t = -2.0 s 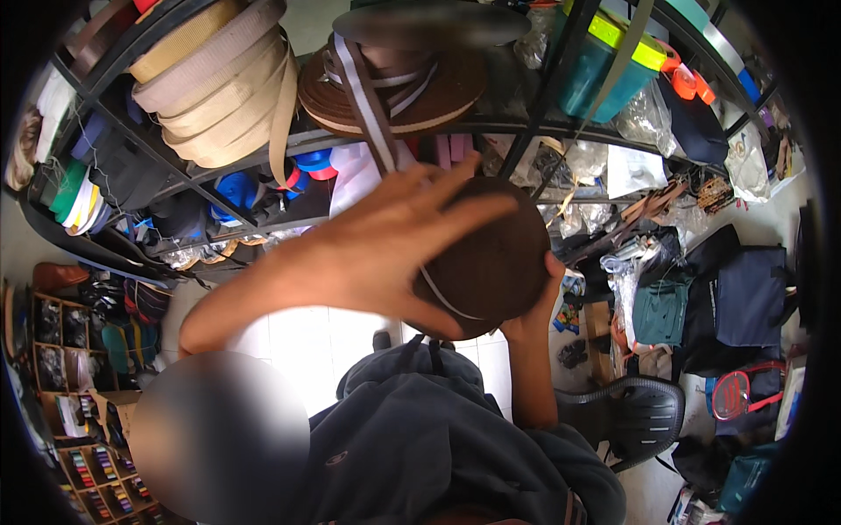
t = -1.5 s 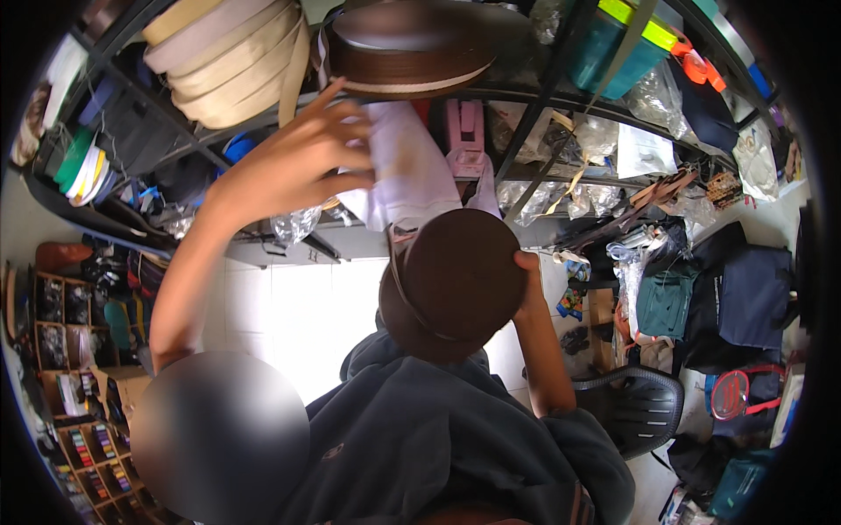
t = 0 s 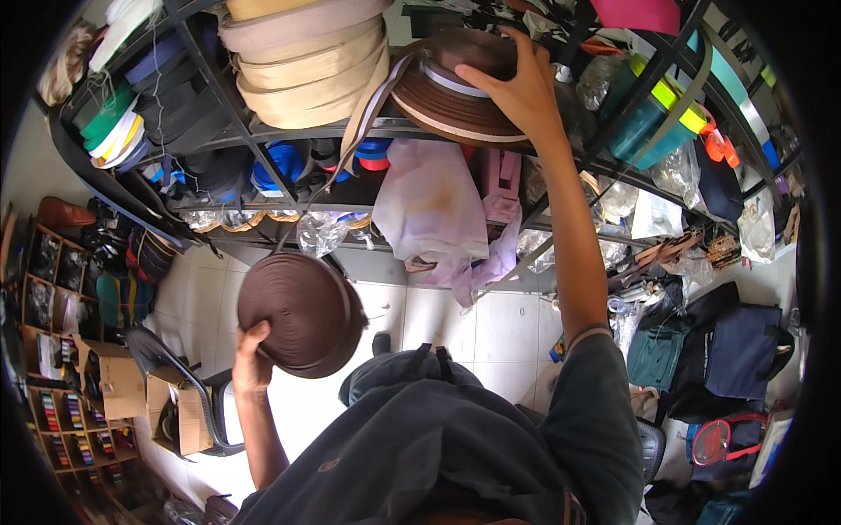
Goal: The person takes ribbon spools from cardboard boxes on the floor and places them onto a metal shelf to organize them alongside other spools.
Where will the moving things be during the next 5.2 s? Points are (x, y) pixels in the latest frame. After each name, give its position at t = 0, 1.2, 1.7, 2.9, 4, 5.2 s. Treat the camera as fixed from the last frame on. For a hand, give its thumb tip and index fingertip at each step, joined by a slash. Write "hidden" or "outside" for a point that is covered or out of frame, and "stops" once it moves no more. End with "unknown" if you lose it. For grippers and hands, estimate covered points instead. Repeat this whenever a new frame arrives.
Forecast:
stack of brown ribbon spools with loose striped tail: (300, 315) (380, 286) (367, 261) (477, 69) (484, 71) (476, 77)
plain brown ribbon spool: (470, 55) (392, 224) (352, 192) (494, 24) (496, 30) (497, 6)
brown ribbon spool with white stripe: (453, 81) (453, 81) (457, 62) (579, 77) (556, 23) (497, 27)
left hand: (263, 326)/(264, 298) (344, 244)/(358, 231) (301, 212)/(321, 198) (464, 24)/(466, 38) (482, 86)/outside (496, 44)/outside
right hand: (461, 77)/(505, 33) (397, 281)/(397, 218) (444, 94)/(474, 32) (559, 98)/(614, 79) (542, 44)/(594, 23) (481, 81)/(538, 41)

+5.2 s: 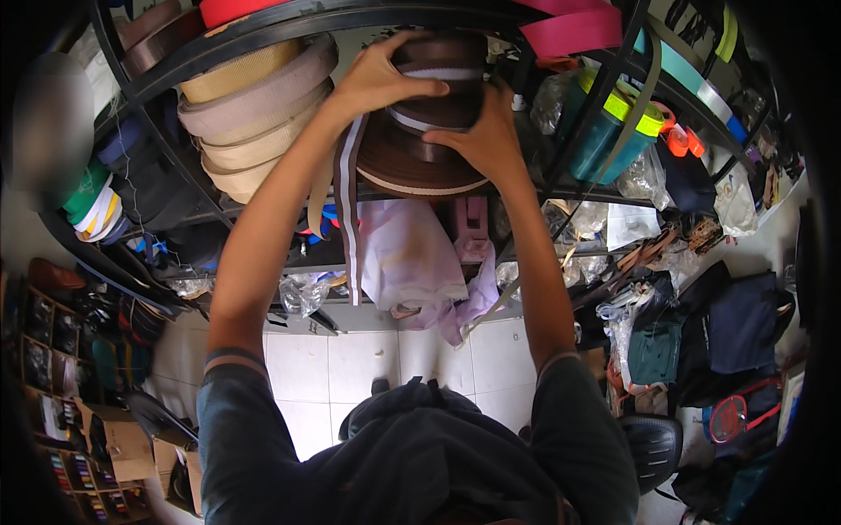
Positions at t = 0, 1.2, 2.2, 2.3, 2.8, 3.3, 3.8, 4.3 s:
brown ribbon spool with white stripe: (440, 75) (435, 98) stops
left hand: (442, 93)/(427, 39) (312, 140)/(311, 123) (371, 50)/(377, 40) (377, 52)/(387, 43) (358, 100)/(362, 78) (385, 56)/(385, 53) (416, 22)/(425, 24) (424, 55)/(420, 75)
right hand: (432, 132)/(485, 80) (427, 116)/(438, 79) (434, 97)/(452, 63) (438, 99)/(453, 62) (447, 98)/(455, 66) (449, 101)/(455, 67) (513, 93)/(510, 75) (491, 61)/(472, 65)

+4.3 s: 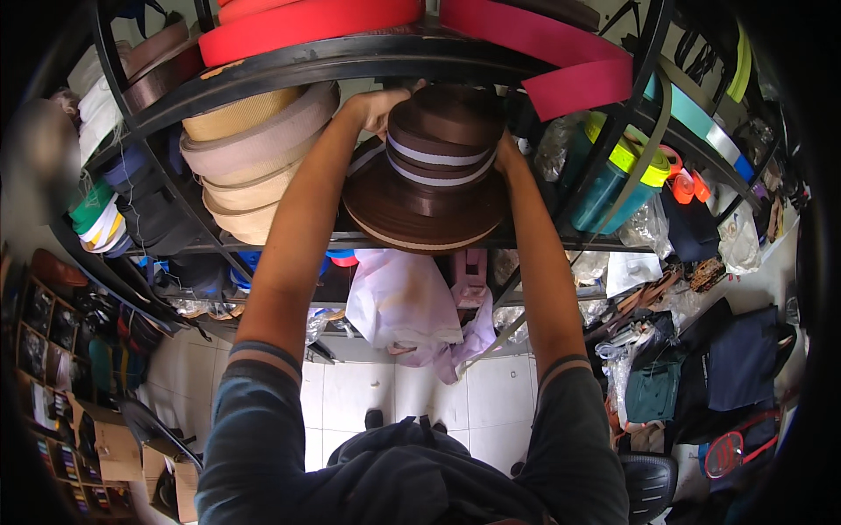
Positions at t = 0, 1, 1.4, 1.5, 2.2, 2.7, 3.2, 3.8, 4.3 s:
plain brown ribbon spool: (451, 115) (451, 115) (451, 115) (451, 115) (451, 115) (451, 115) (451, 115) (446, 119) (433, 114)
brown ribbon spool with white stripe: (440, 152) (440, 152) (440, 152) (440, 152) (440, 152) (440, 152) (440, 152) (433, 155) (423, 151)
left hand: (426, 95)/(423, 114) (404, 93)/(410, 102) (407, 95)/(413, 100) (401, 88)/(409, 93) (372, 228)/(377, 214) (372, 138)/(383, 117) (390, 116)/(396, 101) (381, 120)/(399, 115) (357, 107)/(377, 115)
right hand: (494, 102)/(476, 104) (514, 154)/(515, 135) (504, 208)/(512, 183) (469, 223)/(471, 195) (421, 207)/(385, 217) (491, 181)/(495, 173) (484, 183)/(493, 174) (444, 197)/(492, 141) (444, 194)/(489, 135)

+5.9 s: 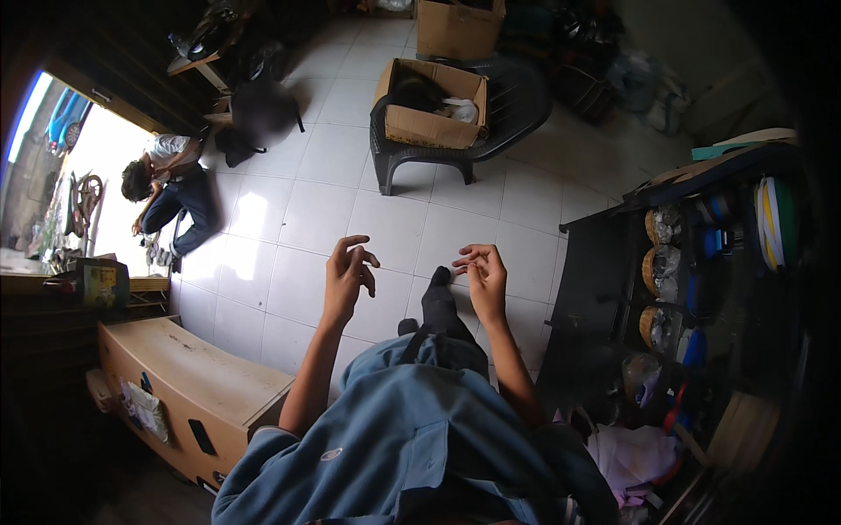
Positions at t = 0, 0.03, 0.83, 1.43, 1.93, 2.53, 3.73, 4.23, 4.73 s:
left hand: (356, 240)/(371, 249) (354, 233)/(371, 244) (254, 131)/(267, 143) (256, 41)/(260, 47) outside outside outside outside outside
right hand: (471, 262)/(468, 258) (469, 254)/(467, 252) (336, 97)/(332, 97) (312, 42)/(309, 41) outside outside outside/(461, 3) outside/(453, 2) outside

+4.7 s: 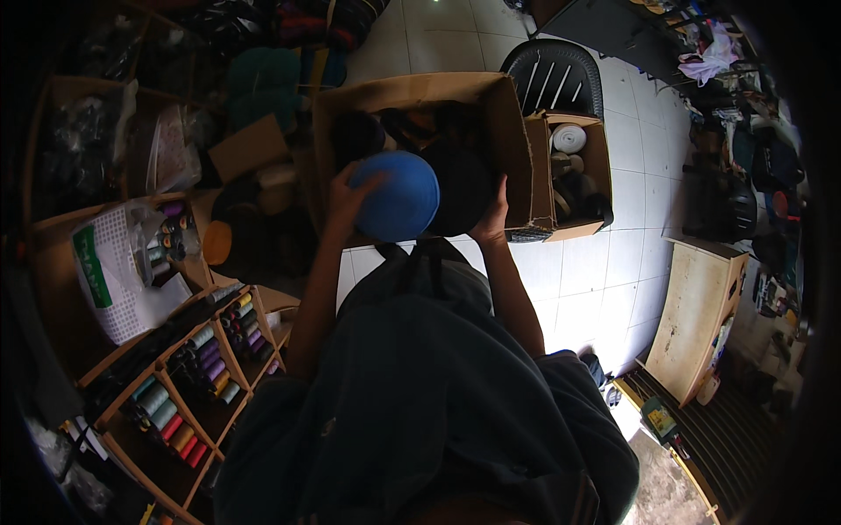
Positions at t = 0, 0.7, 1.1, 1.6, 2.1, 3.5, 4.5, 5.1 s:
light blue ribbon spool: (394, 196) (452, 195) (485, 192) (483, 204) (354, 211) (317, 229) (321, 231) (326, 259)
left hand: (379, 174)/(371, 164) (440, 172)/(421, 155) (476, 172)/(447, 150) (449, 192)/(441, 178) (342, 217)/(328, 202) (303, 234)/(291, 222) (306, 235)/(294, 224) (313, 267)/(300, 262)
right hand: (509, 175)/(467, 162) (493, 169)/(460, 169) (531, 191)/(503, 183) (507, 212)/(503, 193) (461, 181)/(469, 165) (391, 216)/(398, 188) (481, 156)/(493, 144) (379, 200)/(372, 178)

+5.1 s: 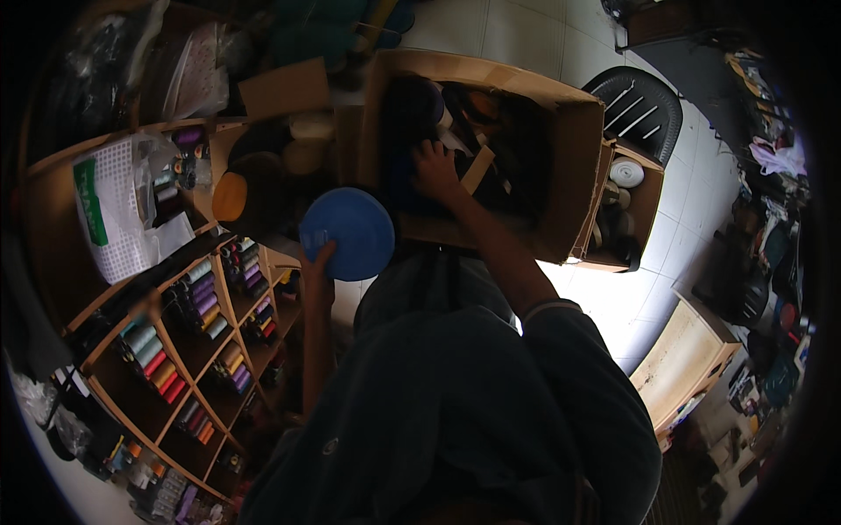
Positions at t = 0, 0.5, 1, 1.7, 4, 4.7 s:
light blue ribbon spool: (347, 234) (356, 233) (362, 227) (355, 251) (386, 181) (475, 164)
black ribbon spool: hidden (388, 202) (405, 210) (392, 222) (437, 184) hidden
dark blue ribbon spool: (411, 177) (435, 182) (526, 140) (520, 126) (520, 126) hidden
stack of royal blue ribbon spools: hidden (414, 173) (414, 173) (422, 177) (539, 249) (595, 381)
left hand: (331, 243)/(317, 228) (339, 242)/(328, 228) (344, 234)/(331, 218) (341, 259)/(327, 245) (369, 197)/(361, 165) (467, 166)/(452, 146)
right hand: (418, 177)/(417, 152) (449, 197)/(449, 164) (538, 140)/(541, 148) (430, 186)/(459, 171) (539, 244)/(545, 218) (572, 341)/(570, 320)

